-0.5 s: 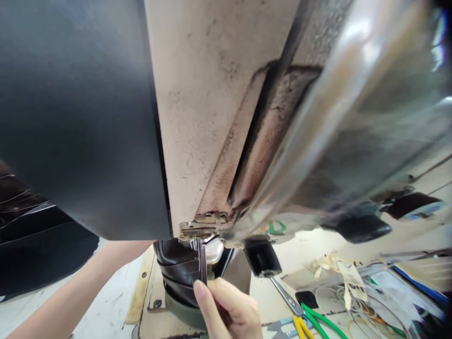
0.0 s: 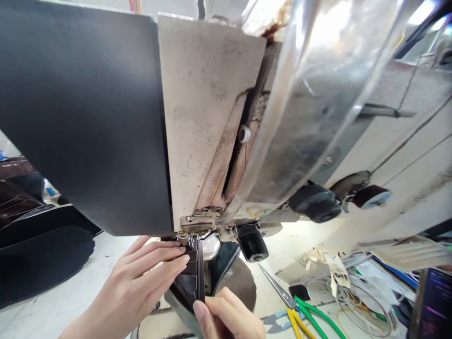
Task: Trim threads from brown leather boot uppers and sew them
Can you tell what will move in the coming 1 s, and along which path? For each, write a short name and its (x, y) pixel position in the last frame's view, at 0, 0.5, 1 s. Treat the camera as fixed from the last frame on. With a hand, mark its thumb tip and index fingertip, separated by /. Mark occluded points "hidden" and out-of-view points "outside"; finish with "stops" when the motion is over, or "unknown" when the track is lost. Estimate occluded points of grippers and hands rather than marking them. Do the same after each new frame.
left hand: (173, 264)/(188, 262) (175, 250)/(186, 250) (175, 250)/(181, 247)

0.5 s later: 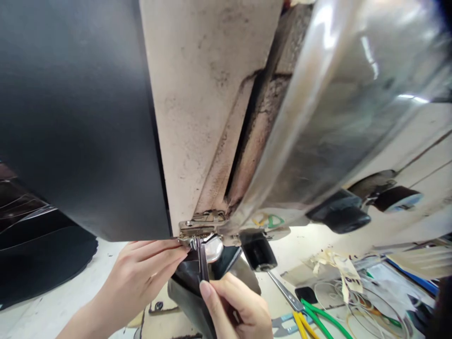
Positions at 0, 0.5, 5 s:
brown leather boot upper: (194, 290) (198, 287) (212, 291)

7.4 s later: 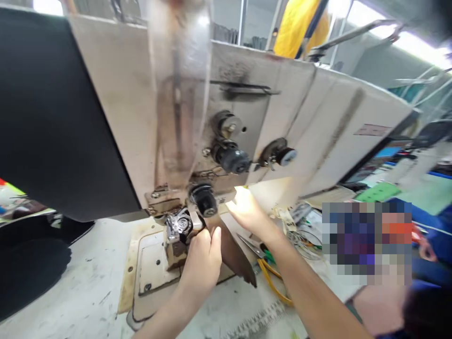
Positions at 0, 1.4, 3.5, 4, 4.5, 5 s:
brown leather boot upper: (227, 247) (240, 259) outside outside outside outside
green and yellow handled scissors: (264, 260) (255, 247) outside outside outside outside
left hand: (217, 230)/(218, 247) (232, 242)/(231, 228) outside outside outside outside

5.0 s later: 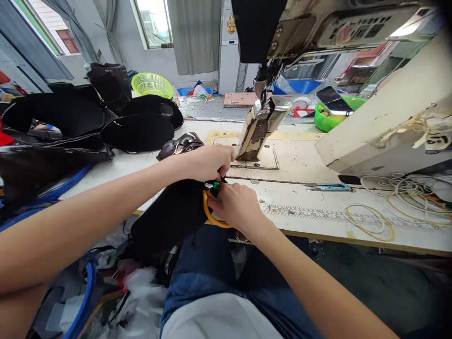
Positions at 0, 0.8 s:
brown leather boot upper: (173, 202) (165, 196)
green and yellow handled scissors: (213, 193) (217, 185)
left hand: (214, 173)/(217, 181) (187, 156)/(190, 160)
right hand: (210, 197)/(223, 198) (219, 190)/(229, 194)

